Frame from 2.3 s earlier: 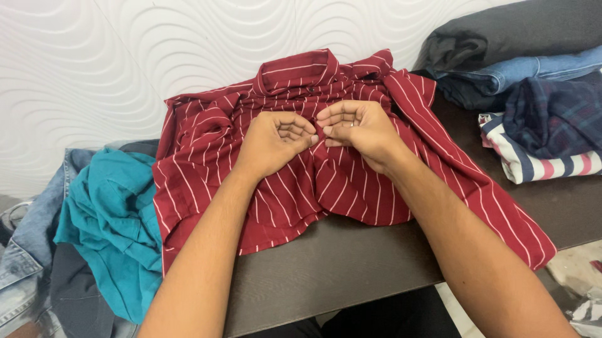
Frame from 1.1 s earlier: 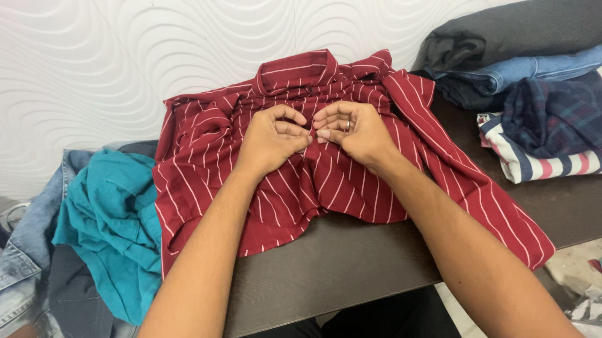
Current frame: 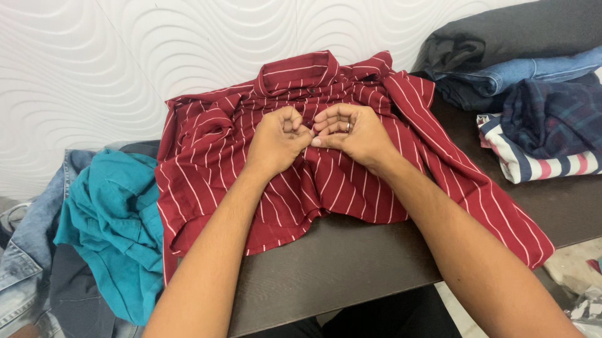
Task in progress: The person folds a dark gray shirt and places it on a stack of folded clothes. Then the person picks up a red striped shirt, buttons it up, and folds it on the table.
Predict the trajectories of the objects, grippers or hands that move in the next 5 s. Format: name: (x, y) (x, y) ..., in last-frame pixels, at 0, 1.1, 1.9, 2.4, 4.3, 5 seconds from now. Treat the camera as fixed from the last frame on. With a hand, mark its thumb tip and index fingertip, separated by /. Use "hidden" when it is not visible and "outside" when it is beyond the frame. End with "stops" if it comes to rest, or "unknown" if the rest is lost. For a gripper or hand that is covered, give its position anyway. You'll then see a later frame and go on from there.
red striped shirt: (310, 157) (306, 153) (315, 239) (330, 238) outside (348, 287)
left hand: (311, 134)/(297, 133) (300, 154)/(283, 111) (343, 278)/(299, 233) (423, 175)/(440, 129) outside outside
right hand: (317, 141)/(316, 123) (305, 141)/(327, 107) (343, 265)/(342, 208) (365, 283)/(357, 234) (587, 0)/outside (517, 307)/(515, 257)

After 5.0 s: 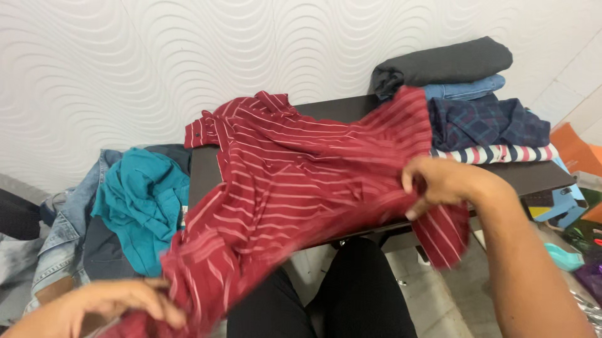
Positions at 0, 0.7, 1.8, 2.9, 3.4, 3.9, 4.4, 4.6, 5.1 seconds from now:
red striped shirt: (296, 183) (319, 191) (300, 166) (303, 174) (305, 179) (303, 181) (304, 180) (307, 184) (307, 186)
left hand: (103, 315)/(154, 309) (238, 193)/(240, 191) (252, 126)/(240, 113) (304, 159)/(296, 159) (374, 244)/(368, 226) (358, 226)/(361, 216) (366, 241)/(359, 236) (374, 266)/(369, 257) (262, 277)/(230, 285)
right hand: (408, 215)/(409, 187) (356, 169)/(365, 146) (332, 135)/(336, 115) (381, 145)/(389, 147) (451, 204)/(480, 201) (461, 206)/(481, 196) (488, 197)/(488, 192) (477, 209)/(479, 201) (450, 215)/(451, 209)

